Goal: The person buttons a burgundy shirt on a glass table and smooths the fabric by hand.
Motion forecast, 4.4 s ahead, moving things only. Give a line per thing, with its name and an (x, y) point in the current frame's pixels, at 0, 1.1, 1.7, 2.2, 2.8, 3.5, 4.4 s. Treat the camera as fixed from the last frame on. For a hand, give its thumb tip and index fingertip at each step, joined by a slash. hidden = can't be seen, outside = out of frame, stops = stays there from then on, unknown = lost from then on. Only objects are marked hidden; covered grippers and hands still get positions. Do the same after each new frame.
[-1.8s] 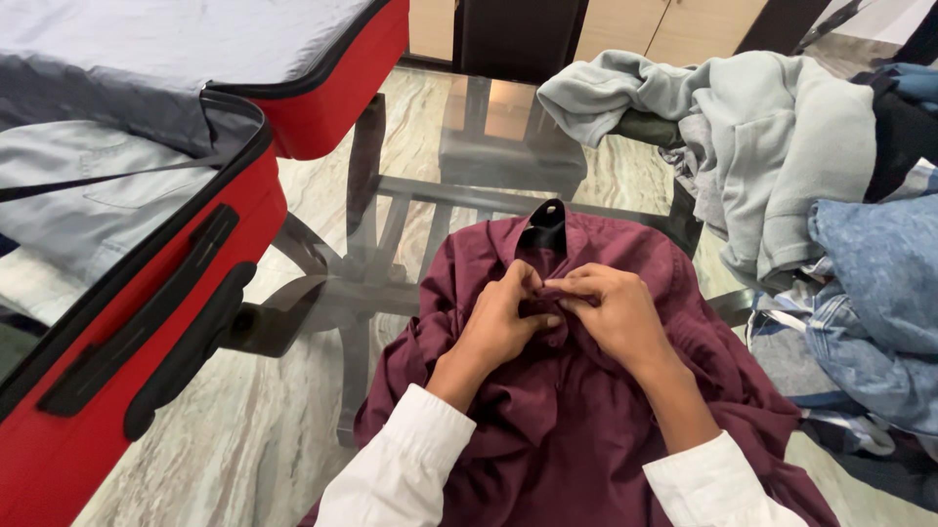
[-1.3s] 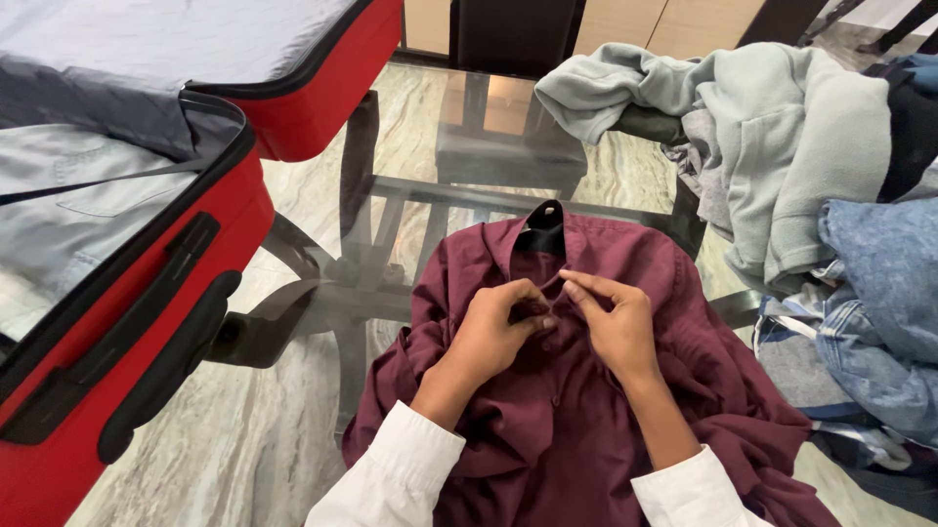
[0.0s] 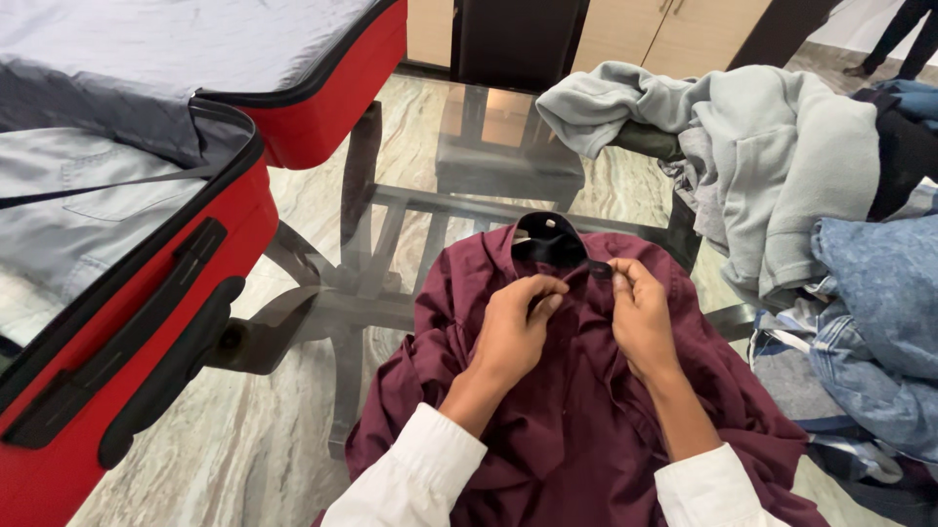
left hand: (558, 295)/(561, 284) (564, 292)/(560, 292) (560, 292)/(567, 261) (562, 290)/(562, 283) (562, 291)/(564, 288) (562, 290)/(563, 278) (542, 283)/(546, 272)
right hand: (614, 275)/(600, 270) (583, 294)/(580, 281) (569, 301)/(567, 284) (571, 295)/(570, 287) (574, 291)/(577, 284) (576, 291)/(579, 286) (568, 294)/(560, 289)

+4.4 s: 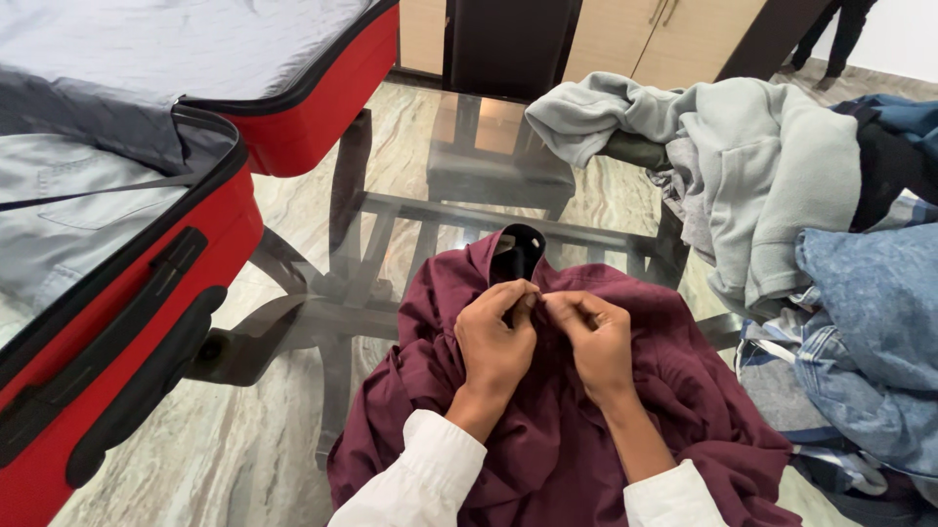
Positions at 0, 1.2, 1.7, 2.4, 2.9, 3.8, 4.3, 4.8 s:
left hand: (527, 295)/(531, 284) (538, 299)/(539, 289) (541, 304)/(543, 295) (541, 300)/(545, 292) (543, 301)/(544, 293) (539, 300)/(529, 303) (547, 334)/(536, 334) (530, 347)/(531, 348)
right hand: (554, 306)/(546, 300) (550, 307)/(546, 296) (558, 302)/(557, 294) (558, 303)/(561, 294) (557, 303)/(563, 294) (553, 310)/(552, 294) (564, 302)/(574, 273) (574, 323)/(585, 295)

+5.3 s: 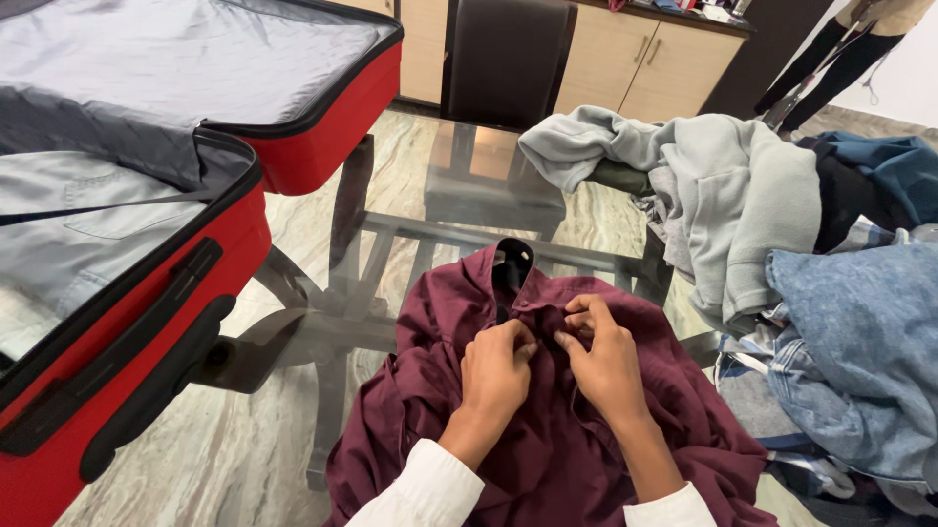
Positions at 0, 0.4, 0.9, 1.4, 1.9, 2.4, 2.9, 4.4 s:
left hand: (530, 346)/(527, 344) (535, 339)/(525, 324) (533, 334)/(519, 324) (531, 334)/(517, 324) (529, 334)/(518, 324) (525, 330)/(508, 312) (521, 335)/(490, 316) (539, 331)/(533, 312)
right hand: (561, 334)/(573, 308) (551, 330)/(583, 316) (551, 331)/(578, 312) (554, 327)/(573, 305) (546, 337)/(575, 309) (536, 342)/(564, 313) (539, 342)/(557, 325) (559, 333)/(579, 326)

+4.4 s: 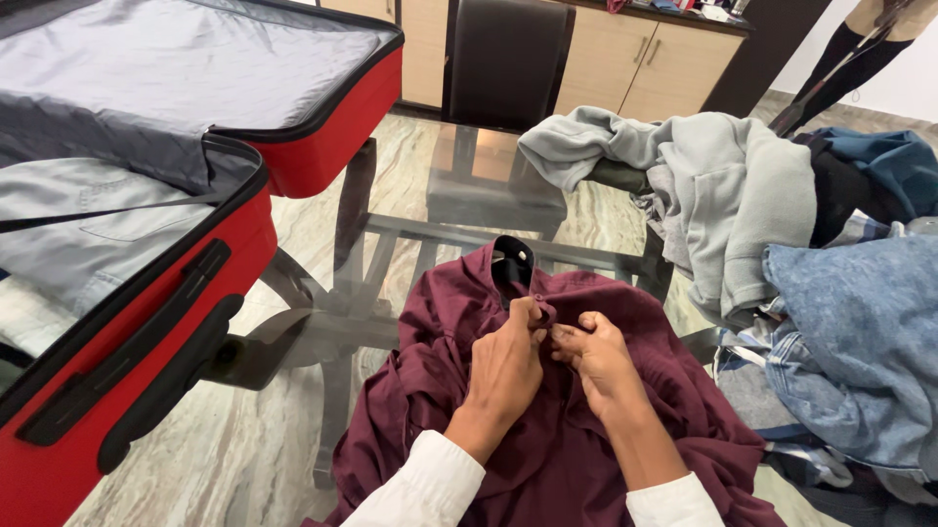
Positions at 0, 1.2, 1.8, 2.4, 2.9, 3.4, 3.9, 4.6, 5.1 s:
left hand: (539, 327)/(532, 309) (548, 403)/(544, 398) (540, 407)/(535, 408) (539, 375)/(537, 373) (547, 376)/(541, 378) (541, 374)/(535, 378) (539, 369)/(542, 376) (531, 370)/(515, 355) (537, 372)/(529, 364)
right hand: (559, 330)/(579, 323) (569, 381)/(588, 362) (578, 365)/(588, 339) (567, 376)/(591, 356) (560, 382)/(593, 366) (563, 377)/(589, 358) (554, 380)/(590, 356) (552, 382)/(580, 370) (555, 379)/(582, 371)

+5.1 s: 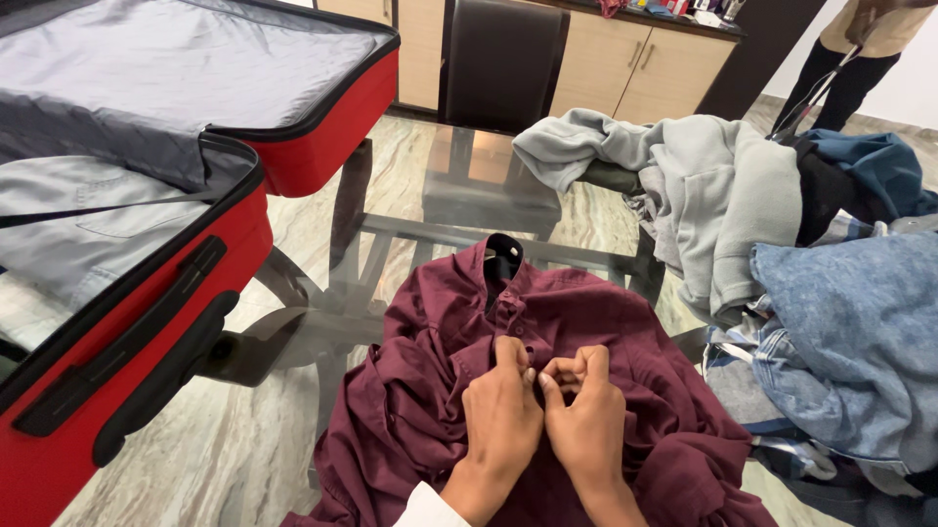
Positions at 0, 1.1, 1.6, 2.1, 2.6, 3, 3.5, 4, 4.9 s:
left hand: (528, 367)/(520, 359) (521, 429)/(512, 423) (501, 400)/(498, 395) (496, 386)/(482, 380) (512, 442)/(509, 405) (486, 431)/(492, 422) (488, 421)/(483, 421) (523, 431)/(519, 428) (530, 424)/(518, 417)
right hand: (546, 374)/(572, 366) (545, 435)/(567, 414) (544, 440)/(563, 409) (573, 420)/(573, 409) (584, 431)/(586, 404) (560, 452)/(569, 432) (560, 440)/(563, 429) (551, 437)/(554, 434) (547, 432)/(547, 425)

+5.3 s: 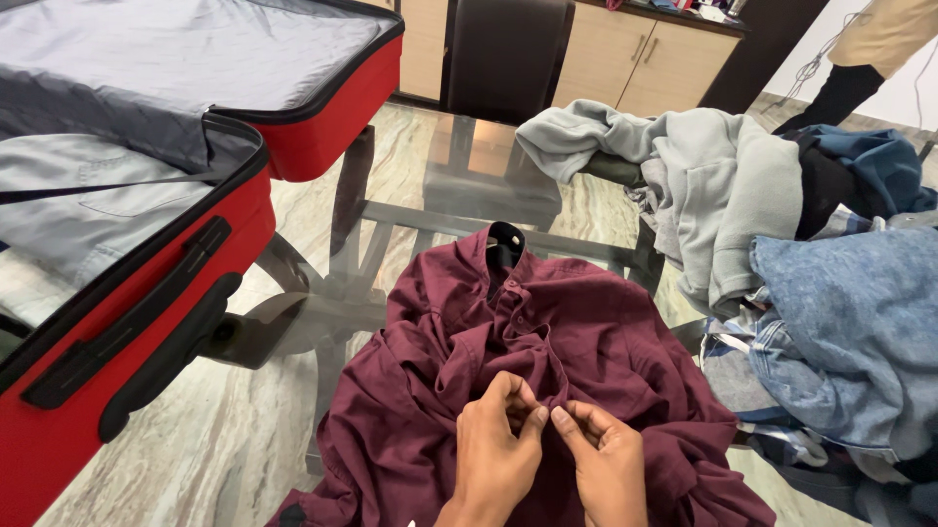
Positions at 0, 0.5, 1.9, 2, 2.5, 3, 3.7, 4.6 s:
left hand: (541, 407)/(527, 402) (539, 408)/(525, 403) (524, 413)/(499, 379) (525, 415)/(499, 383) (558, 419)/(555, 406) (542, 418)/(535, 401) (488, 456)/(488, 420) (476, 474)/(488, 474)
right hand: (557, 414)/(554, 401) (565, 420)/(554, 406) (543, 428)/(548, 420) (543, 427)/(547, 421) (567, 420)/(558, 423) (563, 453)/(564, 430) (603, 489)/(604, 456) (586, 476)/(604, 463)

